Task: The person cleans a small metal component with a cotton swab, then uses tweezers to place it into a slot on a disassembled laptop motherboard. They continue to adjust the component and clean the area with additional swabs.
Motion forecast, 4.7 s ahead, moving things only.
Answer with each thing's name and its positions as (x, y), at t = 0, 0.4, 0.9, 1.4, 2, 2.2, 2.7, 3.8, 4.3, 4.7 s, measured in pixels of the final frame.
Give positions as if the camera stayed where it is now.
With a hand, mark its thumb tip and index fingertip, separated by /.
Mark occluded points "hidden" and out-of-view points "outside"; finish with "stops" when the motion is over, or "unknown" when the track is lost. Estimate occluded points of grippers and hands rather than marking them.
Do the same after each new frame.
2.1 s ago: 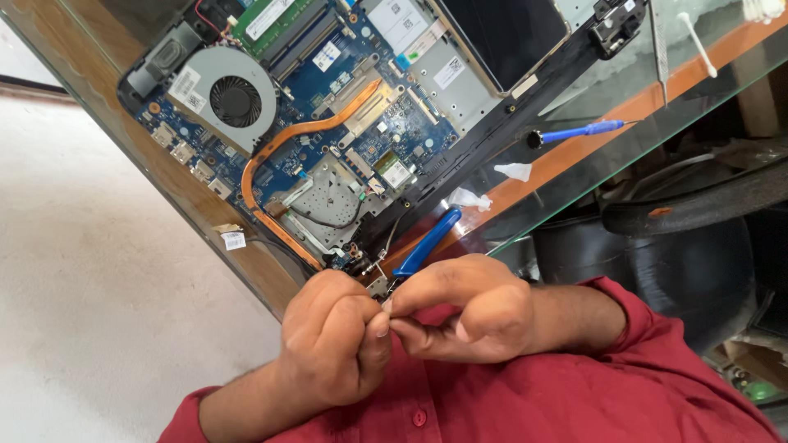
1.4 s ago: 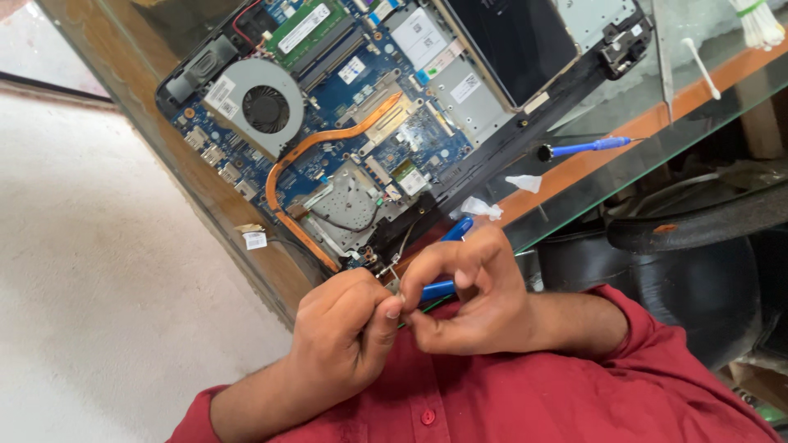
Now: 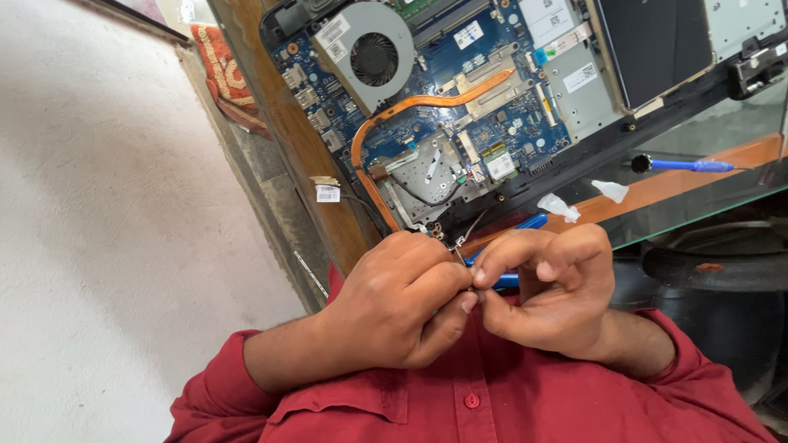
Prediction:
small white glue tube: (609, 191) (609, 191) (609, 191) (609, 191) (609, 191) (615, 193) (625, 178) (633, 173) stops
small white glue tube: (553, 204) (553, 204) (553, 204) (553, 204) (553, 204) (553, 204) (553, 204) (590, 236) (524, 276) (611, 251)
small white glue tube cap: (571, 214) (571, 214) (571, 214) (571, 214) (571, 214) (571, 214) (571, 214) (622, 240) (537, 264) hidden
left hand: (469, 299)/(467, 283) (469, 296)/(464, 280) (467, 284)/(456, 268) (405, 240)/(401, 220) (402, 223)/(387, 205) (387, 217)/(373, 198) (396, 222)/(383, 204) (414, 240)/(399, 216) (481, 295)/(500, 282) (578, 277)/(581, 264)
right hand: (480, 291)/(548, 263) (479, 295)/(550, 276) (571, 155)/(639, 156) (694, 128)/(723, 115) (625, 207)/(645, 180) (613, 202)/(626, 183) (629, 196)/(658, 177) (584, 245)/(601, 226) (559, 279)/(583, 180) (557, 260)/(571, 244)

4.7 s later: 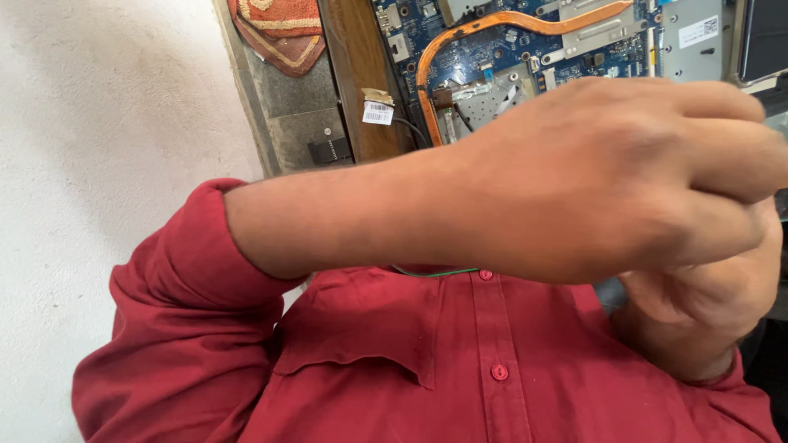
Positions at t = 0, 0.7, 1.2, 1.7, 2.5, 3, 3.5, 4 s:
small white glue tube: (685, 224) (774, 220) (746, 205) (533, 187) (490, 162) (486, 161) (544, 160) (679, 189)
left hand: (679, 233)/(689, 217) (668, 205)/(662, 199) (658, 164)/(690, 148) (445, 128)/(431, 104) (424, 115)/(406, 93) (423, 115)/(405, 93) (423, 119)/(405, 96) (432, 175)/(422, 156)
right hand: (615, 227)/(639, 210) (753, 228)/outside (740, 211)/(783, 198) (544, 180)/(558, 168) (495, 161)/(508, 148) (497, 166)/(498, 150) (545, 163)/(558, 150) (681, 195)/(702, 188)

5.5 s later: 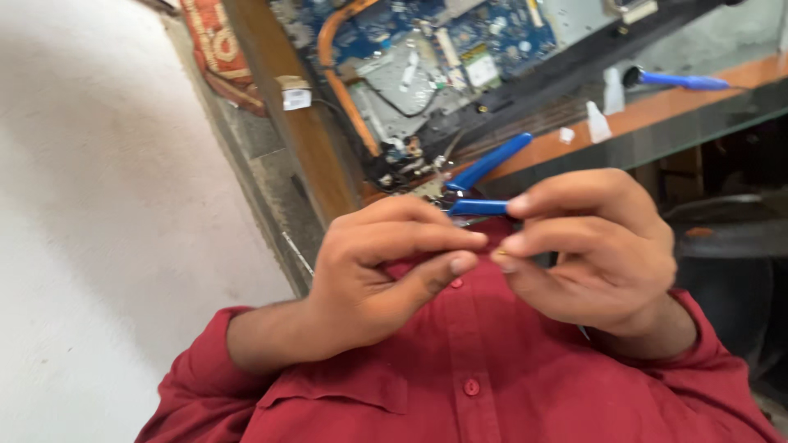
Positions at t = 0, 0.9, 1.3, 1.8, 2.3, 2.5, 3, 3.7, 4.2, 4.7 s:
metal tweezers: outside outside outside outside (666, 65) (562, 142) (520, 144) (499, 102) (472, 103) (454, 100)
tiny brass screw insert: (501, 253) (424, 234) (399, 213) (357, 140) (415, 136) (422, 144) (432, 156) (425, 122) (404, 109) (397, 106)
left hand: (467, 266)/(475, 240) (410, 240)/(412, 224) (385, 224)/(385, 207) (347, 146)/(341, 134) (396, 142)/(399, 142) (406, 153)/(408, 154) (406, 163)/(408, 158) (358, 127)/(339, 106) (374, 118)/(364, 87) (373, 115)/(363, 84)
right hand: (486, 247)/(513, 235) (434, 236)/(430, 214) (470, 191)/(477, 164) (776, 23)/outside unknown

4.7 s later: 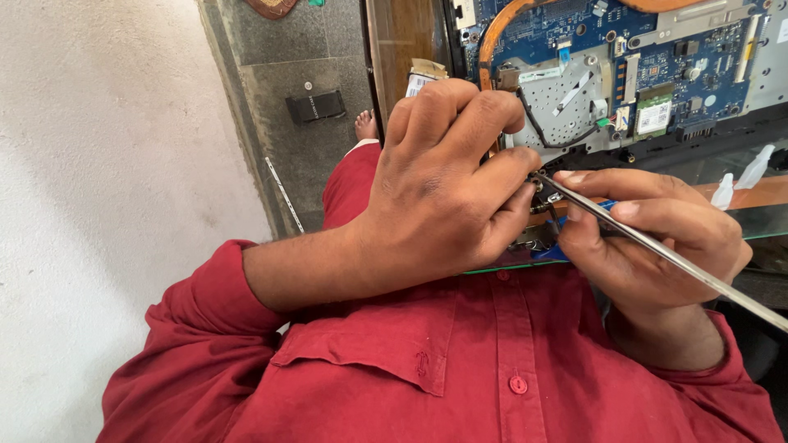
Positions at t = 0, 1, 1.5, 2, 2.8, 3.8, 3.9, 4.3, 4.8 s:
metal tweezers: (671, 256) (656, 249) (654, 243) (650, 259) (673, 254) (672, 243) (672, 251) (675, 249) (738, 217)
left hand: (523, 190)/(528, 157) (520, 187)/(520, 167) (524, 186)/(521, 167) (533, 189)/(523, 166) (537, 189)/(526, 167) (532, 186)/(530, 167) (532, 187)/(528, 166) (536, 189)/(531, 166) (525, 190)/(524, 178)
right hand: (568, 204)/(626, 194) (553, 206)/(610, 190) (559, 200)/(615, 189) (554, 205)/(612, 192) (566, 199)/(621, 190) (569, 194)/(620, 187) (570, 194)/(619, 189) (579, 199)/(635, 193) (720, 213)/(714, 194)

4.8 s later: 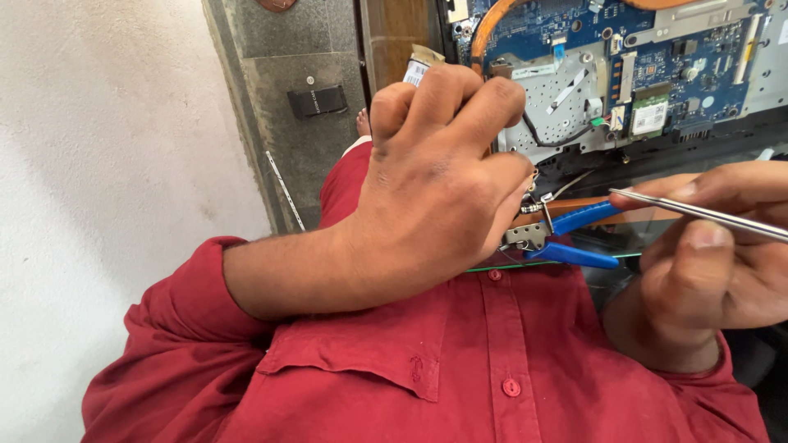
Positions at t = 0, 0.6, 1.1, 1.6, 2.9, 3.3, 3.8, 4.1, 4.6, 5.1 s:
metal tweezers: (726, 219) (721, 208) (688, 331) (661, 218) (646, 236) (643, 249) (649, 224) (645, 233) (644, 231) (637, 237)
left hand: (513, 189)/(512, 176) (522, 193)/(525, 183) (542, 244)/(570, 224) (502, 196)/(515, 164) (496, 194)/(505, 158) (496, 194)/(506, 159) (500, 199)/(508, 167) stops
right hand: (709, 215)/(704, 195) (669, 230)/(703, 203) (620, 282)/(629, 251) (586, 189)/(646, 180) (557, 186)/(614, 188) (549, 188)/(594, 193) (571, 191)/(630, 186) (561, 190)/(606, 188) (562, 189)/(608, 188) (542, 185)/(585, 186)

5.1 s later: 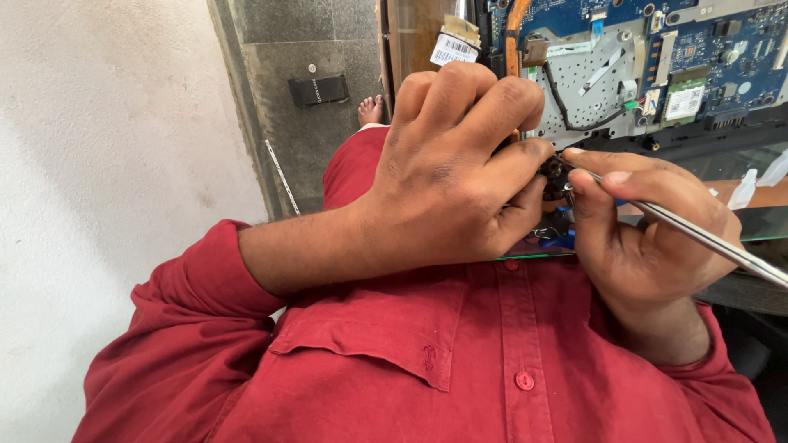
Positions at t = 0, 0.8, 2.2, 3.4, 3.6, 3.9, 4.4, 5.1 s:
metal tweezers: (677, 223) (764, 202) (762, 190) (771, 202) (771, 202) (768, 208) (769, 204) (775, 163)
left hand: (531, 182)/(544, 143) (550, 194)/(561, 158) (550, 190)/(559, 150) (564, 188)/(568, 152) (564, 187)/(569, 152) (554, 176)/(567, 151) (544, 173)/(561, 148) (543, 190)/(561, 143)
right hand: (572, 168)/(623, 168) (732, 188)/(758, 181) (741, 181)/outside (726, 179)/(740, 157) (720, 181)/(751, 159) (710, 188)/(772, 163) (716, 185)/(766, 157) (673, 157)/(746, 124)

